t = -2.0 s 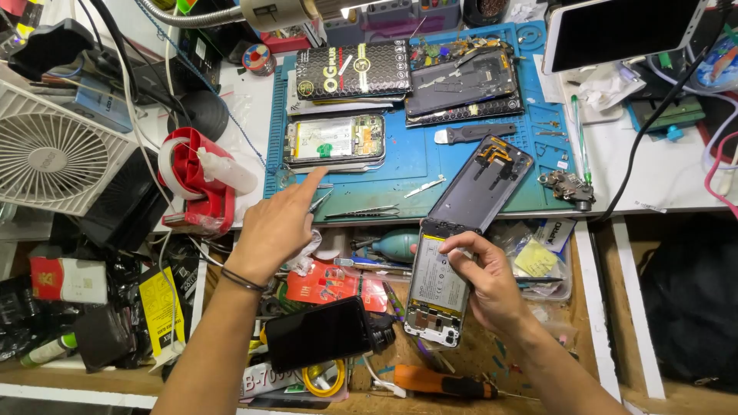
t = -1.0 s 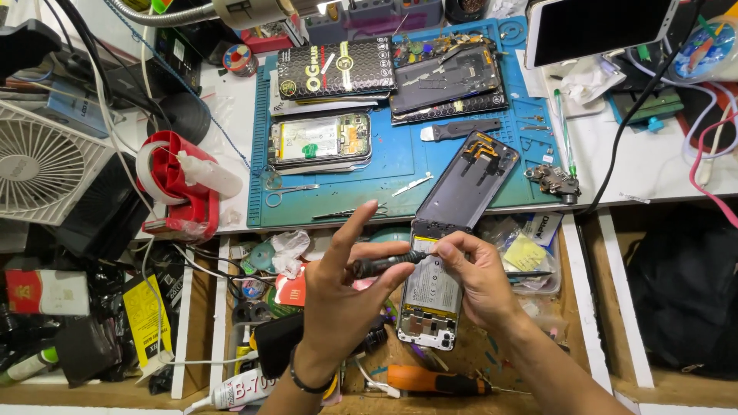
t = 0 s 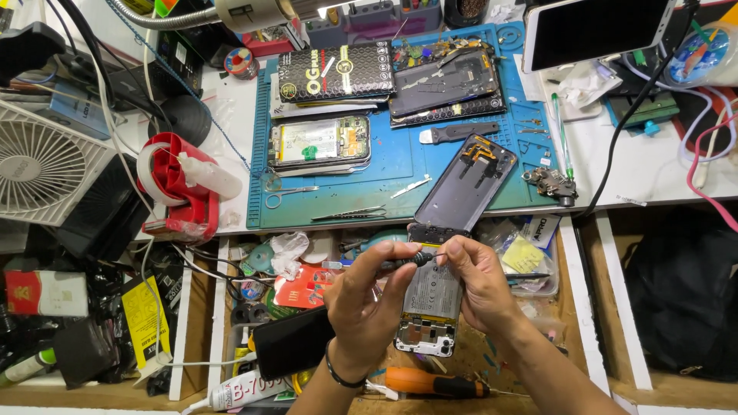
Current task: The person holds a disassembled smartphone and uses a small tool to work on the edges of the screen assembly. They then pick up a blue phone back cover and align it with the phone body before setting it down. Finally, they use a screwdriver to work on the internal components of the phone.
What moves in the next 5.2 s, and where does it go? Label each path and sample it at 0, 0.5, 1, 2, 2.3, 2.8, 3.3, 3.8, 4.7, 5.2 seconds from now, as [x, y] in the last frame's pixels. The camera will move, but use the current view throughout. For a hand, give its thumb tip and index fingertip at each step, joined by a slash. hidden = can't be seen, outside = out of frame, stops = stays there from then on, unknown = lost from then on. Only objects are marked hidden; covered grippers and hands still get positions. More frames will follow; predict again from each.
small black precision screwdriver: [404, 262] [413, 265] hidden hidden [411, 226] [418, 215] [418, 213] [423, 205] [323, 203] [271, 202]
left hand: [412, 272]/[387, 246] [412, 277]/[398, 263] [405, 256]/[402, 242] [428, 235]/[432, 200] [426, 225]/[447, 198] [455, 236]/[430, 176] [439, 207]/[432, 165] [436, 210]/[438, 168] [444, 216]/[438, 180] [269, 205]/[240, 186]
right hand: [452, 245]/[443, 264] [457, 242]/[432, 257] [445, 248]/[481, 186] [442, 262]/[473, 202] [446, 251]/[485, 190] [448, 250]/[483, 190] [453, 250]/[489, 188] [448, 248]/[488, 186] [450, 248]/[492, 186] [446, 255]/[495, 187]

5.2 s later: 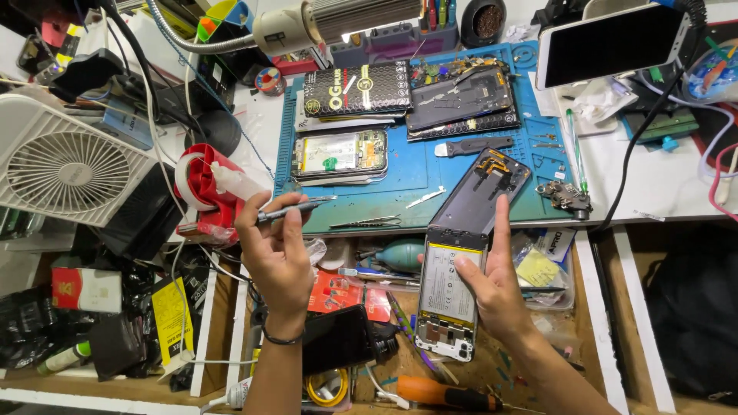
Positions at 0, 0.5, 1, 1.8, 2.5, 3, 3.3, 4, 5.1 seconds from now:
small black precision screwdriver: [293, 209] [312, 205] [317, 198] [402, 257] [333, 262] [406, 264] [412, 268] [427, 266] [414, 257]
left hand: [291, 212]/[266, 193] [314, 204]/[304, 190] [319, 196]/[312, 182] [399, 263]/[385, 247] [330, 275]/[293, 262] [403, 274]/[385, 258] [411, 279]/[394, 261] [406, 283]/[398, 274] [420, 256]/[395, 229]
right hand: [457, 265]/[506, 200] [455, 256]/[447, 273] [453, 256]/[443, 270] [454, 254]/[441, 264] [464, 247]/[453, 259] [468, 251]/[461, 270] [466, 255]/[457, 275] [458, 259]/[452, 277] [467, 248]/[465, 269]

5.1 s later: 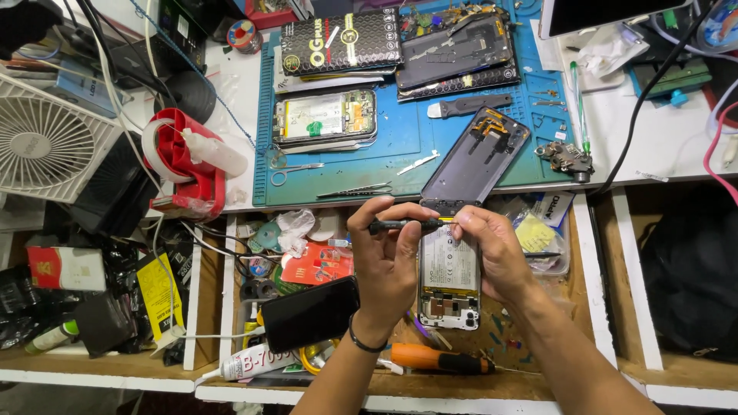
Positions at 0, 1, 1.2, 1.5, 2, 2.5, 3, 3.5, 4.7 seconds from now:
opened smartphone with exposed battery: [450, 265] [451, 266] [442, 264] [441, 266] [442, 268] [444, 297] [443, 298] [446, 293] [449, 289]
small black precision screwdriver: [406, 225] [395, 223] [391, 225] [419, 233] [433, 224] hidden hidden hidden hidden
left hand: [413, 224]/[386, 195] [398, 224]/[370, 196] [396, 229]/[366, 201] [437, 238]/[420, 215] [445, 231]/[434, 210] [450, 223]/[432, 183] [447, 210]/[445, 182] [460, 210]/[477, 192] [484, 193]/[489, 181]
right hand: [461, 214]/[460, 236] [470, 227]/[443, 203] [447, 232]/[475, 160] [444, 235]/[475, 165] [440, 236]/[473, 166] [439, 256]/[459, 177] [432, 260]/[451, 179] [445, 238]/[462, 175] [455, 232]/[473, 171]

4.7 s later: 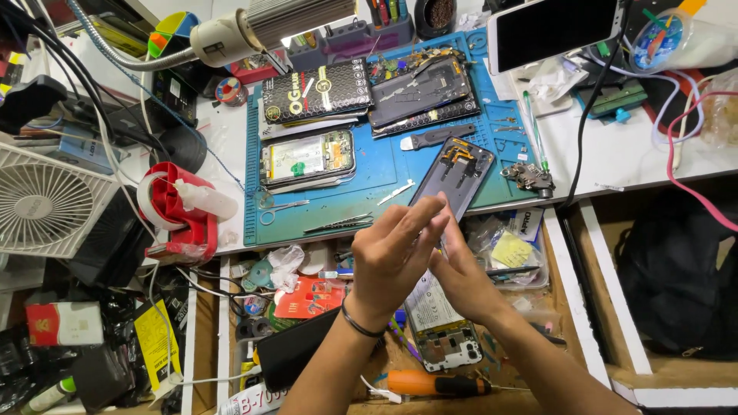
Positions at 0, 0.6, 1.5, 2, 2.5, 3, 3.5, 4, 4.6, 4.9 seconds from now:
opened smartphone with exposed battery: [434, 309] [432, 311] [435, 305] [435, 290] [428, 279] [423, 278] [418, 286] [415, 292] stops
small black precision screwdriver: hidden hidden hidden [378, 262] [374, 258] [373, 264] [249, 243] [265, 218] [276, 209] [279, 208]
left hand: [445, 217]/[446, 206] [447, 215]/[440, 201] [435, 242]/[448, 226] [409, 256]/[411, 248] [403, 253]/[409, 251] [403, 258]/[405, 258] [265, 239]/[226, 237] [271, 210]/[258, 211] [285, 200]/[274, 199] [289, 199]/[278, 199]
right hand: [433, 253]/[444, 196] [430, 259]/[431, 205] [430, 251]/[443, 187] [447, 238]/[475, 182] [432, 249]/[467, 181] [424, 240]/[456, 185] [433, 256]/[428, 264] [424, 257]/[422, 277] [411, 264]/[417, 281] [411, 262]/[418, 281]

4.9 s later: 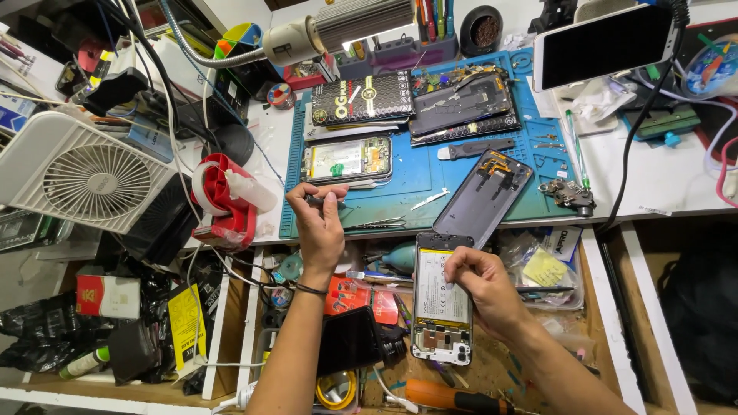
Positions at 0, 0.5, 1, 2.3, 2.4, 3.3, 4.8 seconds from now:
opened smartphone with exposed battery: [444, 297] [444, 297] [454, 286] [454, 294] [456, 292] [448, 297] [460, 312]
small black precision screwdriver: [319, 202] [328, 229] [403, 259] [401, 255] [403, 255] [407, 259] hidden
left hand: [329, 194]/[319, 193] [340, 217]/[320, 219] [403, 255]/[382, 258] [408, 259]/[384, 246] [413, 259]/[389, 247] [415, 268]/[391, 266] [462, 227]/[460, 193]
right hand: [443, 265]/[449, 284] [446, 263]/[439, 266] [457, 254]/[452, 250] [457, 253]/[453, 269] [458, 252]/[457, 269] [450, 261]/[476, 201] [452, 260]/[470, 207]

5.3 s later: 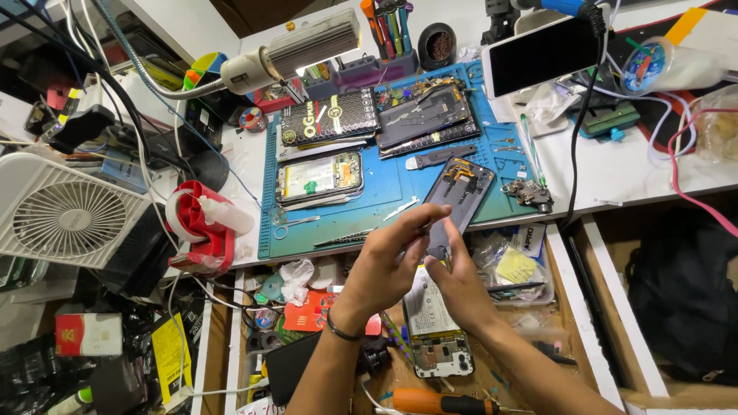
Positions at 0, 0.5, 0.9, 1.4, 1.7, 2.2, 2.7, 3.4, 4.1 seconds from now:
opened smartphone with exposed battery: [434, 314] [435, 310] [440, 304] [440, 304] [439, 305] [441, 305] [441, 297] stops
small black precision screwdriver: [420, 232] [426, 230] [427, 228] [428, 223] [426, 228] [429, 218] [295, 220] [291, 220] [288, 219]
left hand: [436, 231]/[452, 205] [447, 240]/[446, 206] [438, 237]/[443, 202] [465, 241]/[439, 195] [442, 233]/[452, 202] [440, 226]/[440, 189] [297, 217]/[283, 204] [290, 218]/[279, 207] [284, 215]/[273, 203]
right hand: [426, 263]/[444, 213] [431, 255]/[448, 206] [436, 256]/[457, 203] [436, 256]/[455, 202] [436, 253]/[454, 201] [433, 255]/[454, 199] [445, 246]/[435, 214] [447, 245]/[441, 213] [446, 249]/[427, 227]

